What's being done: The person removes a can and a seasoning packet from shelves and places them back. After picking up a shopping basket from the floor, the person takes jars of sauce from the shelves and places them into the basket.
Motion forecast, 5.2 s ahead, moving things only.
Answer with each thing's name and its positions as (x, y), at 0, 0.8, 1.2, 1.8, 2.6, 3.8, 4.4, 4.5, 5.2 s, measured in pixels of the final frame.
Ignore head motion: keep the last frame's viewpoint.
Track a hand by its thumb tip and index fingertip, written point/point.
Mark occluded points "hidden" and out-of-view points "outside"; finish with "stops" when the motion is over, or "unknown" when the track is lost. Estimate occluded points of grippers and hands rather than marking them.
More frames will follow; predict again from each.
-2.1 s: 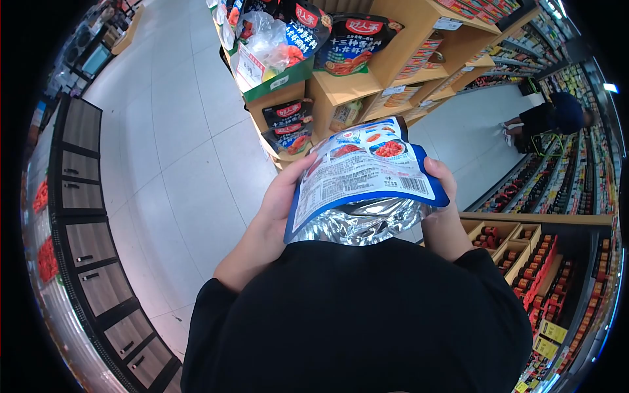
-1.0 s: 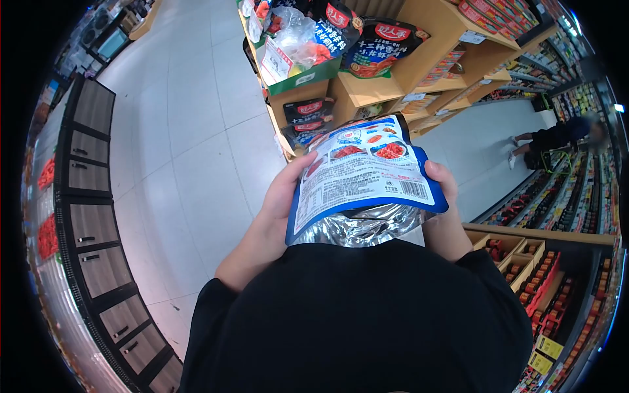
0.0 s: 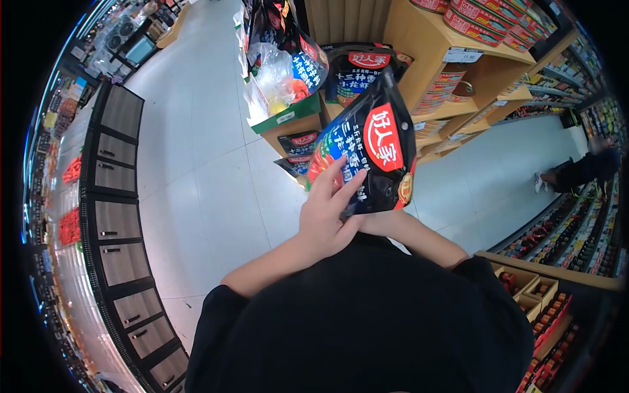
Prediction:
black and blue crayfish seasoning packet: (364, 152) (396, 106) (387, 91) (368, 84) (401, 67) stops
black and blue crayfish seasoning packet: (296, 168) (296, 168) (296, 168) (296, 168) (298, 169) (331, 116) (338, 114) (337, 114) (344, 111)
left hand: (360, 213)/(363, 174) (352, 123)/(342, 107) (360, 132)/(335, 113) (341, 161)/(328, 143) (282, 210)/(273, 208) (302, 178)/(315, 171) (301, 179)/(319, 169) (301, 178)/(318, 167) (309, 176)/(323, 162)
right hand: (339, 215)/(335, 177) (388, 117)/(386, 109) (382, 121)/(395, 122) (381, 123)/(395, 133) (314, 166)/(318, 162) (385, 142)/(372, 129) unknown

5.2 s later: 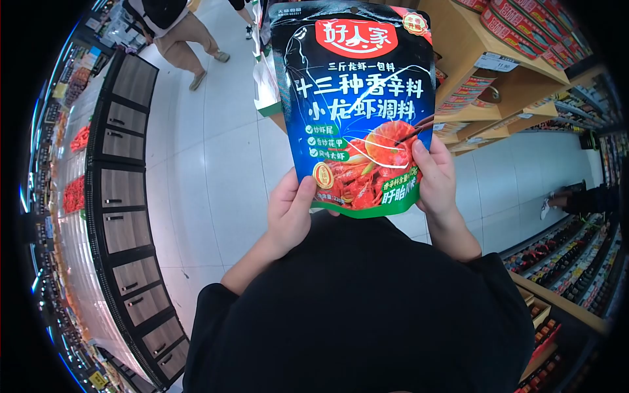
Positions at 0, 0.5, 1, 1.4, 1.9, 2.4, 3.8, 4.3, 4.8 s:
black and blue crayfish seasoning packet: (356, 110) (353, 113) (352, 121) (341, 114) (336, 115) (337, 114) (335, 184) (325, 150) (312, 135)
left hand: (308, 180)/(326, 164) (298, 164)/(314, 149) (324, 170)/(343, 171) (317, 185)/(330, 174) (310, 177)/(326, 169) (306, 178)/(326, 169) (288, 178)/(325, 185) (312, 199)/(321, 181) (286, 170)/(297, 162)
right hand: (418, 142)/(403, 126) (392, 184)/(387, 142) (374, 156)/(353, 129) (384, 148)/(372, 128) (384, 154)/(377, 138) (387, 150)/(378, 137) (376, 155)/(344, 174) (369, 174)/(355, 155) (352, 188)/(343, 170)

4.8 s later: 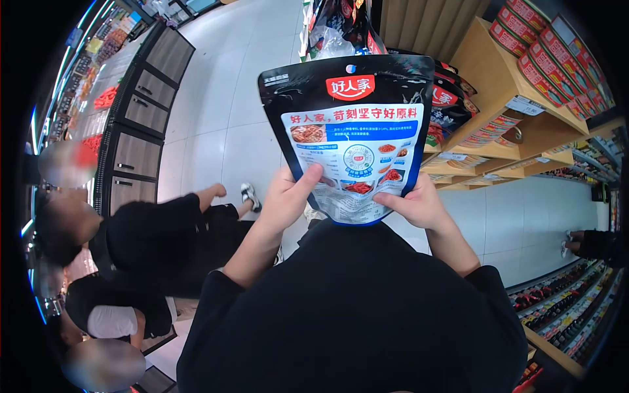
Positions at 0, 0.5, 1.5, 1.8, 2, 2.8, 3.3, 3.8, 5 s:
black and blue crayfish seasoning packet: (351, 142) (322, 130) (354, 169) (338, 194) (338, 191) (343, 159) stops
left hand: (322, 170)/(333, 165) (293, 160)/(309, 149) (320, 177)/(312, 169) (314, 197)/(309, 194) (313, 202)/(303, 186) (294, 203)/(285, 192) (302, 203)/(295, 190) (293, 210)/(287, 203) (325, 217)/(323, 210)
right hand: (379, 199)/(373, 181) (379, 172)/(399, 139) (379, 178)/(370, 161) (366, 191)/(358, 186) (362, 187)/(353, 180) (351, 164)/(358, 163) (348, 158)/(352, 155) (357, 171)/(365, 165) (391, 297)/(392, 297)

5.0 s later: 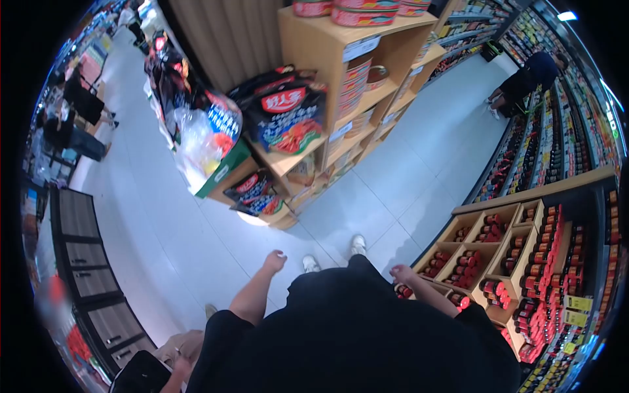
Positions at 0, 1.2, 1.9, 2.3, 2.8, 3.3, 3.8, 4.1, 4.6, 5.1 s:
left hand: (286, 258)/(281, 254) (372, 186)/(366, 190) (449, 103)/(444, 102) (433, 114)/(427, 116) (441, 90)/(436, 91) (466, 61)/(462, 61) (467, 58)/(463, 58) (469, 55)/(466, 55) (481, 47)/(479, 48) (482, 47)/(480, 47)
right hand: (389, 272)/(391, 271) (454, 189)/(453, 189) (565, 71)/(563, 60) (560, 61)/(562, 59) (540, 37)/(540, 34) (499, 100)/(500, 102) (501, 100)/(502, 103) (500, 60)/(499, 62) (507, 78)/(507, 80) (506, 79)/(506, 81)

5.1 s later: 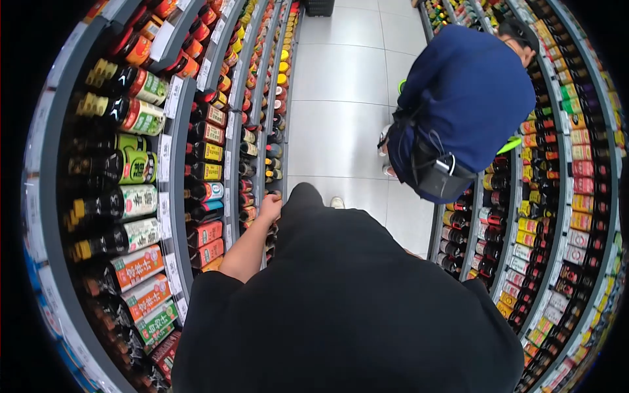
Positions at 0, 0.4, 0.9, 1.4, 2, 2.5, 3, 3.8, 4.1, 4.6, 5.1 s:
black shopping basket with green handles: (318, 7) (318, 7) (318, 7) (318, 7) (318, 7) (318, 7) (318, 7) (318, 7) (318, 7) outside outside
left hand: (280, 201)/(278, 199) (287, 135)/(284, 134) (294, 53)/(293, 55) (280, 39)/(277, 42) (296, 3)/(293, 7) outside outside outside outside outside outside
right hand: (393, 243)/(396, 244) (399, 141)/(401, 142) (379, 117)/(380, 120) (377, 48)/(376, 51) outside/(379, 2) outside outside outside outside outside outside

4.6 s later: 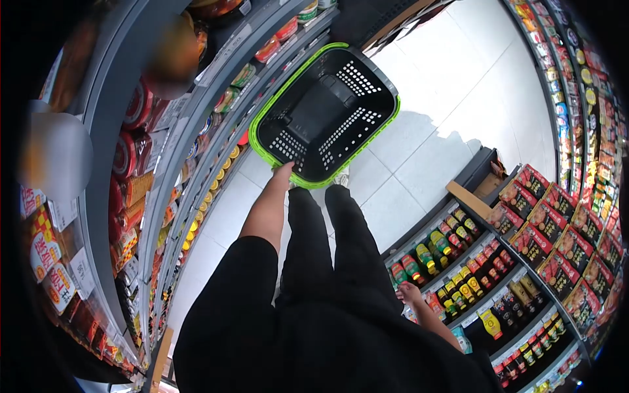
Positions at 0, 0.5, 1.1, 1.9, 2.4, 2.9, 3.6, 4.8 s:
black shopping basket with green handles: (325, 116) (323, 116) (311, 133) (315, 125) (314, 125) (315, 134) (281, 182) (234, 225)
left hand: (297, 158)/(289, 162) (289, 161)/(290, 167) (278, 177)/(266, 184) (278, 175)/(275, 180) (282, 180)/(283, 187) (310, 174)/(313, 187) (264, 239)/(268, 247) (363, 291)/(367, 282)
right hand: (399, 286)/(397, 287) (402, 284)/(399, 285) (413, 284)/(411, 284) (415, 291)/(413, 292) (421, 279)/(418, 279) (446, 256)/(443, 254) (445, 227)/(441, 222) (327, 261)/(327, 252)

